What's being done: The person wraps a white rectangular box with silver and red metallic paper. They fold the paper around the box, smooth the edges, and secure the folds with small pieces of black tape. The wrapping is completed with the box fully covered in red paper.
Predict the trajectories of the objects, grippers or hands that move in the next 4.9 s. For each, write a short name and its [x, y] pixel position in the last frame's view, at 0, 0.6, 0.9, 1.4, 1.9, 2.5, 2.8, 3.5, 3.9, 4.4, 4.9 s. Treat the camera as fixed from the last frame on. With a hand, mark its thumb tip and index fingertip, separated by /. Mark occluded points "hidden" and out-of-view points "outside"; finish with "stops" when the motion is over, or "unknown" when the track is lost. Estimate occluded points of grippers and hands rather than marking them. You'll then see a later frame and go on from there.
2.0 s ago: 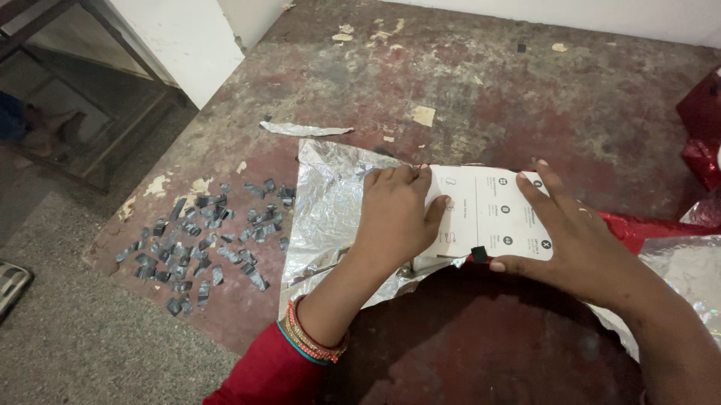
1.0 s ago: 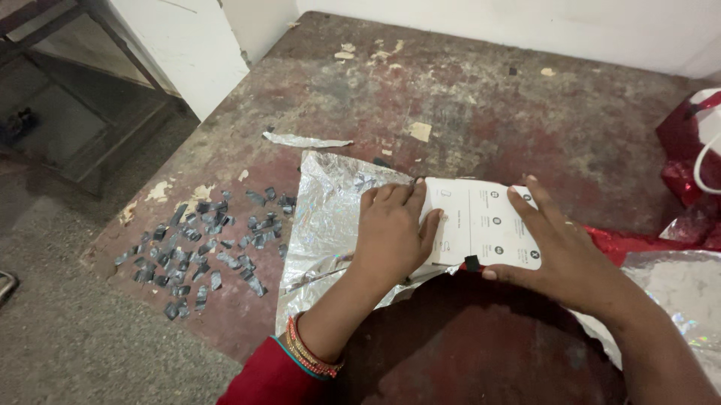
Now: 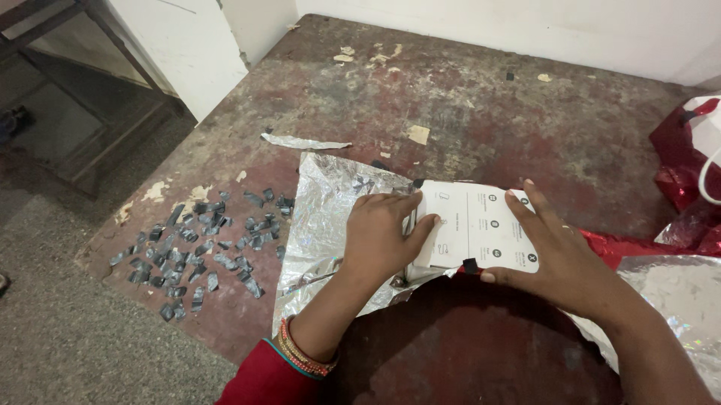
red and silver wrapping paper: [332, 231] [336, 233] [337, 233] [345, 238] [344, 240] [347, 238] [347, 237] [348, 230] [346, 232] [349, 225] [351, 236]
left hand: [433, 218]/[420, 196] [443, 232]/[419, 186] [452, 253]/[437, 208] [463, 259]/[461, 239] [463, 251]/[461, 237] [464, 272]/[469, 246] [457, 262]/[467, 244] [469, 257]/[469, 235] [462, 245]/[470, 237] [470, 263]/[467, 238] [456, 271]/[458, 247]
right hand: [480, 279]/[513, 194] [482, 279]/[513, 194] [486, 275]/[510, 196] [486, 278]/[511, 200] [477, 280]/[515, 203] [484, 272]/[512, 198] [474, 277]/[513, 199] [486, 268]/[520, 197] [498, 252]/[518, 198] [521, 254]/[543, 202] [561, 403]/[560, 342]

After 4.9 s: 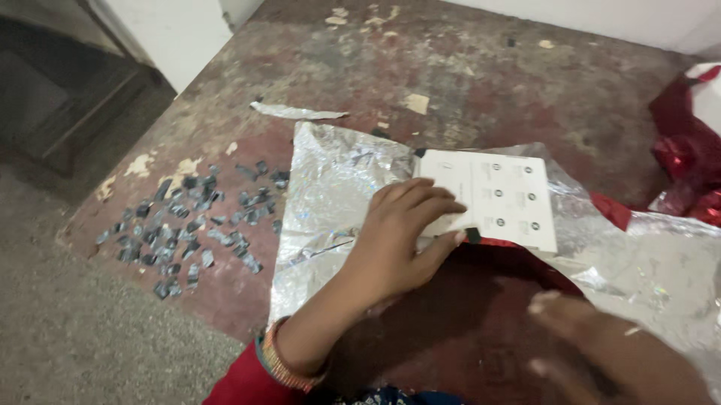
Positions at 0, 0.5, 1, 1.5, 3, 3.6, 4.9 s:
red and silver wrapping paper: [344, 202] [350, 205] [346, 215] [342, 208] [354, 209] [354, 212] [351, 179]
small black tape piece: hidden hidden hidden hidden hidden [232, 188] [508, 157]
left hand: [454, 237]/[456, 211] [449, 286]/[450, 258] [492, 266]/[504, 224] [496, 255]/[500, 222] [239, 203]/[236, 194] [237, 191]/[233, 183] [508, 147]/[511, 139]
right hand: [553, 361]/[555, 304] [556, 183]/[570, 139] [533, 156]/[532, 148] [539, 170]/[538, 158] [541, 177]/[538, 171] [540, 176]/[541, 163] [540, 175]/[538, 158]

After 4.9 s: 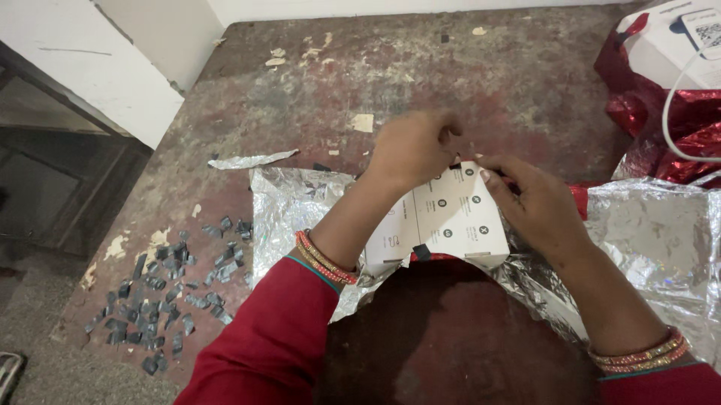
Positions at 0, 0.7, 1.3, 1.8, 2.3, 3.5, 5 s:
red and silver wrapping paper: [310, 214] [303, 214] [305, 252] [296, 259] [297, 242] [293, 249] [290, 240]
left hand: [452, 154]/[454, 144] [463, 179]/[455, 145] [409, 395]/[413, 370] [404, 364]/[408, 332] [396, 305]/[398, 288] [405, 252]/[399, 240] [382, 296]/[356, 254]
right hand: [487, 177]/[484, 159] [488, 175]/[484, 156] [526, 214]/[528, 175] [463, 332]/[454, 303] [428, 270]/[429, 257] [436, 262]/[426, 249] [436, 293]/[433, 224]

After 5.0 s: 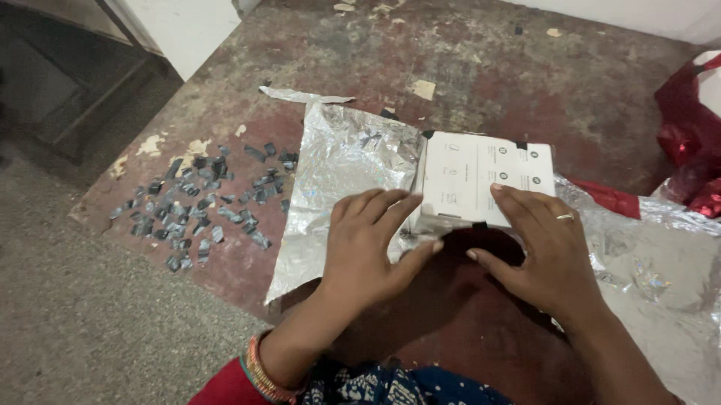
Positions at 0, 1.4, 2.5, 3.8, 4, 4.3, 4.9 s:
red and silver wrapping paper: [347, 174] [341, 185] [349, 179] [350, 184] [349, 185] [347, 187] [350, 192]
small black tape piece: [479, 227] [472, 218] [476, 212] [478, 211] [481, 214] [482, 218] [440, 152]
left hand: [432, 245]/[416, 200] [456, 212]/[457, 197] [471, 222]/[472, 217] [477, 230]/[475, 217] [484, 217]/[476, 212] [479, 228]/[481, 210] [453, 328]/[459, 284]
right hand: [476, 256]/[495, 189] [488, 225]/[480, 214] [492, 228]/[484, 208] [497, 222]/[492, 191] [496, 223]/[492, 191] [498, 224]/[494, 192] [559, 170]/[569, 138]

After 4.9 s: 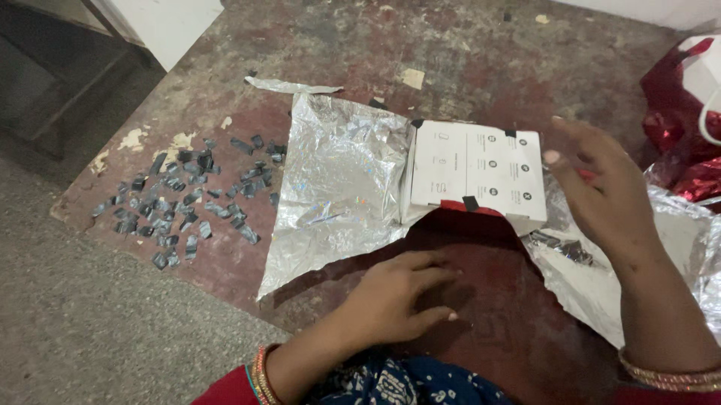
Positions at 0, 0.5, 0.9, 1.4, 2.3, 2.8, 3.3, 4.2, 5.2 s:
white rectangular box: [475, 171] [477, 168] [485, 152] [444, 213] stops
red and silver wrapping paper: [344, 186] [367, 155] [521, 240] [489, 287] [498, 284] [536, 194] [513, 177] [525, 183] [524, 160]
left hand: [450, 318]/[455, 274] [428, 240]/[421, 213] [425, 213]/[426, 161] [392, 233]/[399, 194] [428, 266]/[447, 232] [435, 230]/[437, 203] [441, 197]/[460, 159] [484, 221]/[489, 190] [440, 248]/[430, 218]
right hand: [551, 159]/[560, 126] [531, 165]/[537, 130] [555, 202]/[563, 150] [545, 251]/[535, 220] [496, 239]/[488, 209] [528, 204]/[523, 191] [547, 190]/[535, 165] [512, 218]/[529, 169] [524, 214]/[553, 163]

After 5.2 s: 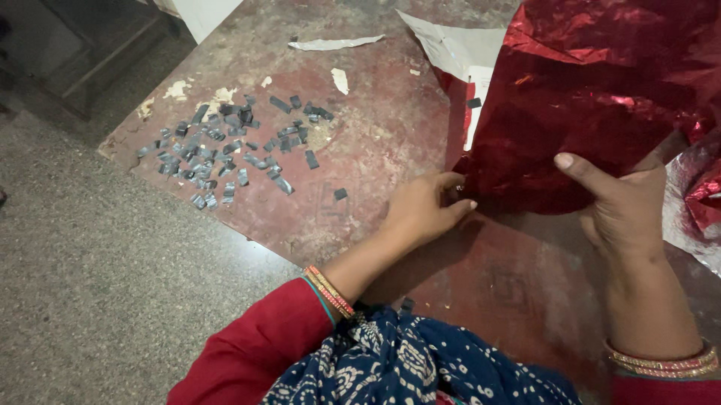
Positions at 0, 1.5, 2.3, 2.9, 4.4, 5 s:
red and silver wrapping paper: [569, 107] [570, 99] [534, 112] [547, 107] [533, 95] [534, 105]
left hand: [471, 204]/[461, 178] [471, 161]/[467, 155] [471, 154]/[455, 160] [468, 161]/[466, 141] [453, 179]/[453, 172] [456, 181]/[457, 167]
right hand: [561, 162]/[592, 117] [570, 127]/[594, 82] [553, 219]/[568, 194] [537, 201]/[547, 196] [550, 179]/[563, 196] [536, 208]/[532, 189]

